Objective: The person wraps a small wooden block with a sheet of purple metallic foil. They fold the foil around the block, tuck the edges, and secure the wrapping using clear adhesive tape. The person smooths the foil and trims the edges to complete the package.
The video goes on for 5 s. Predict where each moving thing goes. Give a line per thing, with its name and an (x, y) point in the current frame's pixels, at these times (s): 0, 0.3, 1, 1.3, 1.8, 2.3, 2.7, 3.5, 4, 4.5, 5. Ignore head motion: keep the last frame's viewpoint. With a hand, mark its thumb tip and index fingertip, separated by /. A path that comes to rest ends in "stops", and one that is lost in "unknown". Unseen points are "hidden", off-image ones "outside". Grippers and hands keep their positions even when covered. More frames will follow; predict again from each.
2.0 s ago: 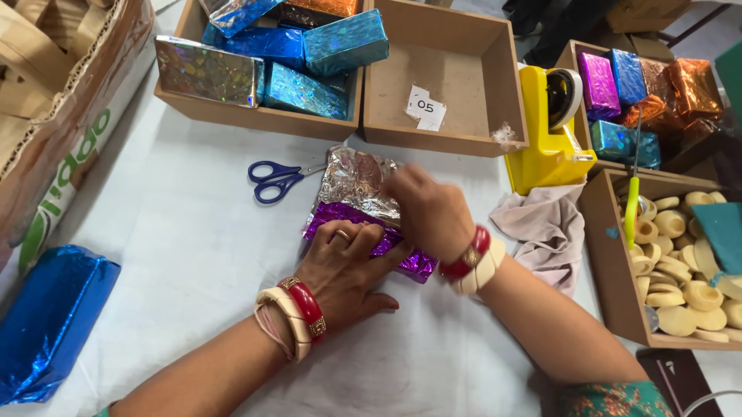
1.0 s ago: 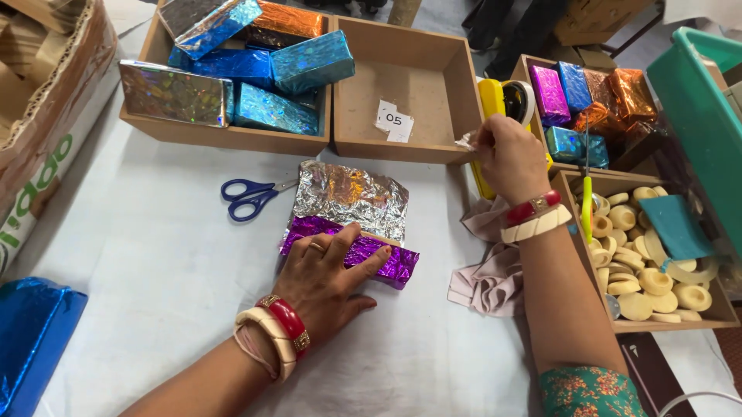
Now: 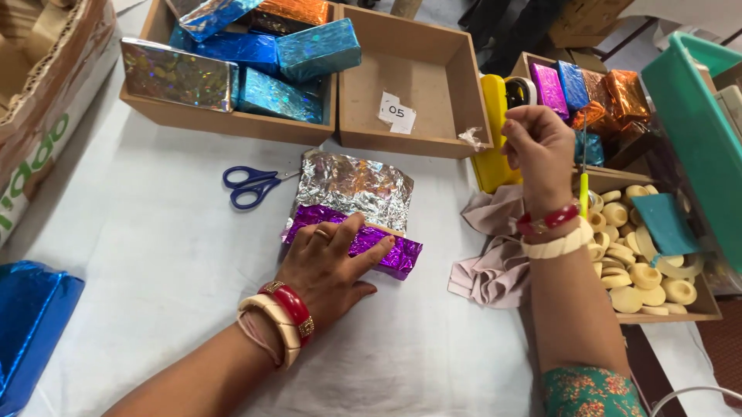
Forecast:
wooden block in purple metallic foil: (352, 222) (353, 221) (355, 220) (356, 218) (354, 225) (353, 222) (352, 223) (351, 228) (349, 235) stops
left hand: (370, 293)/(391, 244) (369, 291)/(393, 241) (369, 287)/(392, 239) (368, 283)/(379, 214) (354, 266)/(339, 211) (354, 246)/(339, 219) (352, 235)/(328, 209) (351, 253)/(328, 193) (331, 270)/(330, 216) (332, 254)/(328, 219) (327, 254)/(325, 222)
right hand: (508, 120)/(506, 117) (473, 137)/(472, 132) (417, 241)/(414, 201) (390, 270)/(385, 222) (397, 253)/(388, 216) (392, 225)/(395, 225) (389, 219)/(390, 217) (390, 260)/(378, 191) (382, 244)/(375, 240) (370, 260)/(372, 242) (368, 259)/(373, 248)

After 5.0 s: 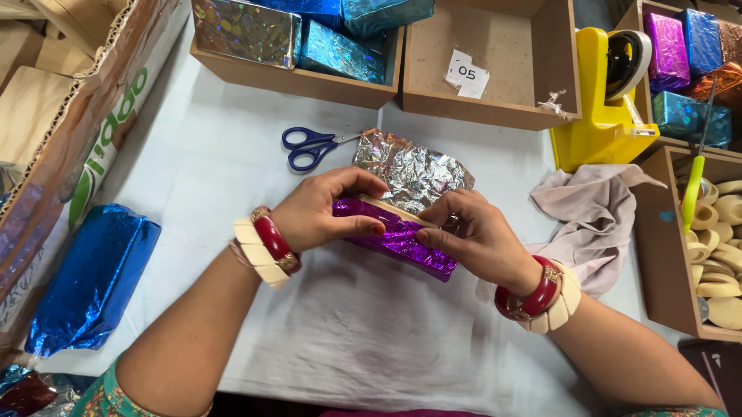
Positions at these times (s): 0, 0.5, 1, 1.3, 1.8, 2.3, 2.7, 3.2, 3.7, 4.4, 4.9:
wooden block in purple metallic foil: (401, 214) (393, 216) (386, 219) (391, 225) (390, 227) (386, 238) (390, 240) (383, 238) (393, 244) (394, 239) (398, 241)
left hand: (379, 227)/(380, 194) (346, 174)/(340, 175) (337, 178)/(324, 178) (400, 243)/(387, 209) (397, 237)/(380, 232) (377, 234)/(363, 230) (385, 247)/(379, 225) (392, 302)/(401, 250) (389, 293)/(401, 247) (391, 289)/(395, 241) (391, 291)/(398, 240)
right hand: (422, 237)/(429, 226) (422, 235)/(433, 230) (418, 240)/(421, 233) (415, 244)/(420, 237) (406, 269)/(414, 231) (408, 263)/(413, 238) (407, 248)/(414, 245) (407, 242)/(414, 240) (441, 260)/(431, 226) (452, 279)/(443, 276) (468, 266)/(462, 265)

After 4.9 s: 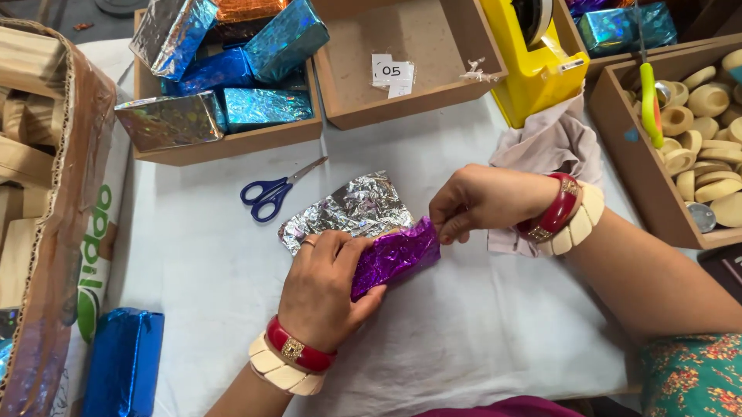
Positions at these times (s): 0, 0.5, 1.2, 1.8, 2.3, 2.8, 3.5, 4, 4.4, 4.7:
wooden block in purple metallic foil: (371, 241) (365, 243) (360, 235) (354, 233) (361, 247) (359, 243) (352, 243) (351, 243) (349, 242) (352, 258)
left hand: (379, 289)/(367, 241) (380, 290)/(364, 243) (377, 287)/(407, 257) (382, 282)/(395, 267) (416, 222)/(386, 214) (377, 185)/(368, 206) (391, 191)/(385, 185) (392, 194)/(389, 192) (380, 186)/(376, 176) (352, 200)/(337, 173)
right hand: (445, 241)/(441, 242) (435, 225)/(427, 221) (418, 213)/(417, 209) (420, 203)/(415, 199) (422, 212)/(421, 205) (451, 202)/(458, 201) (478, 91)/(489, 97) (474, 85)/(500, 66) (496, 73)/(500, 60) (381, 229)/(361, 185)

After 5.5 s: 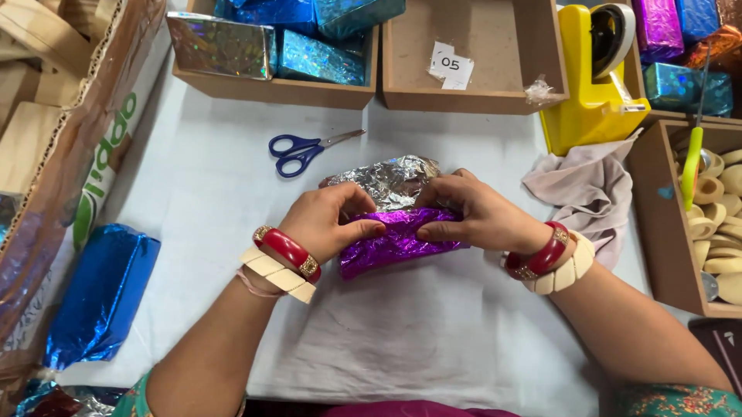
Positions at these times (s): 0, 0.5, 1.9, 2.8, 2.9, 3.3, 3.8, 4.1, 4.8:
wooden block in purple metallic foil: (394, 225) (395, 223) (421, 230) (423, 222) (423, 223) (429, 226) stops
piece of clear adhesive tape: hidden hidden hidden hidden hidden (669, 121) (673, 83) (669, 104) (660, 136)
left hand: (381, 226)/(368, 210) (364, 217)/(353, 207) (413, 279)/(419, 222) (421, 273)/(426, 218) (422, 275)/(426, 217) (424, 276)/(427, 219) stops
right hand: (422, 237)/(422, 211) (416, 218)/(418, 211) (443, 212)/(438, 194) (711, 197)/outside outside (685, 117)/(698, 108) (694, 84)/(686, 94) (686, 125)/(676, 123) (674, 139)/(661, 148)

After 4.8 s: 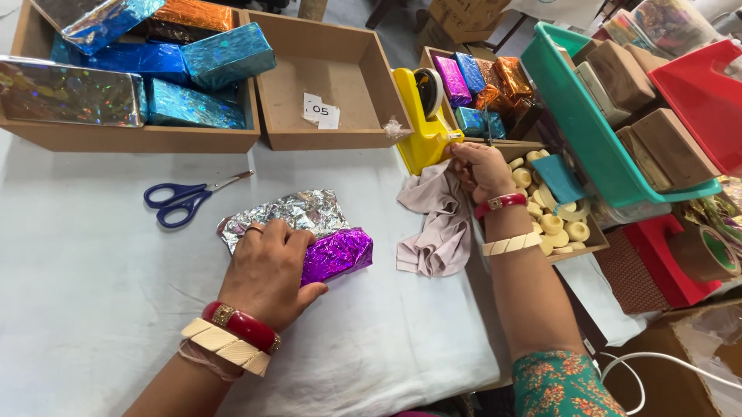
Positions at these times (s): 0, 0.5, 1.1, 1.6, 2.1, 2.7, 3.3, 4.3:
wooden block in purple metallic foil: (311, 242) (305, 245) (301, 244) (298, 240) (299, 242) (286, 244) (287, 262) (289, 242)
piece of clear adhesive tape: (450, 145) (423, 162) (298, 239) hidden hidden hidden hidden hidden
left hand: (321, 290)/(307, 238) (315, 291)/(302, 235) (323, 294)/(291, 233) (322, 291)/(288, 221) (323, 293)/(284, 220) (271, 222)/(240, 192) (270, 223)/(246, 221) (288, 233)/(277, 219)
right hand: (457, 146)/(452, 153) (440, 160)/(429, 165) (321, 241)/(308, 243) (315, 244)/(307, 185) (323, 244)/(306, 234) (312, 288)/(287, 222) (318, 301)/(281, 234) (307, 277)/(291, 193)

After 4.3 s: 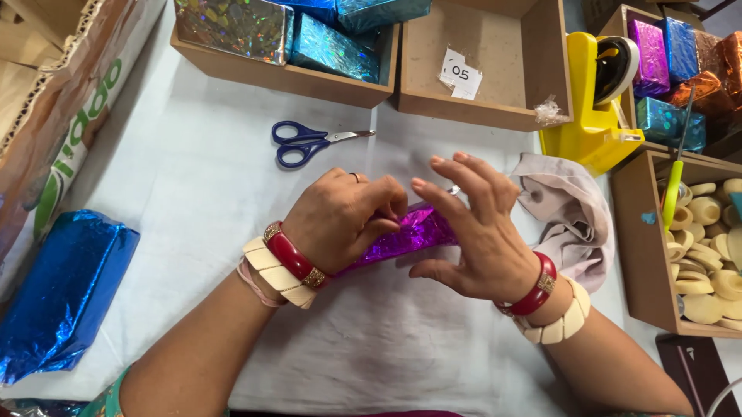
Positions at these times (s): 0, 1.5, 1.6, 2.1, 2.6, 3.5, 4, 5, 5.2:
wooden block in purple metallic foil: (400, 235) (404, 220) (405, 219) (393, 215) (382, 214) (396, 214) (400, 220) (418, 206) (422, 201)
left hand: (401, 224)/(394, 207) (383, 246)/(388, 199) (384, 246)/(389, 209) (377, 238)/(388, 197) (326, 213)/(348, 186) (378, 235)/(383, 212) (381, 247)/(397, 205) (409, 248)/(397, 220) (403, 230)/(390, 213)
right hand: (406, 275)/(418, 186) (420, 251)/(424, 214) (429, 244)/(426, 212) (421, 244)/(414, 215) (413, 238)/(408, 215) (416, 231)/(414, 206) (429, 232)/(430, 229) (433, 228)/(431, 223) (451, 216)/(456, 205)

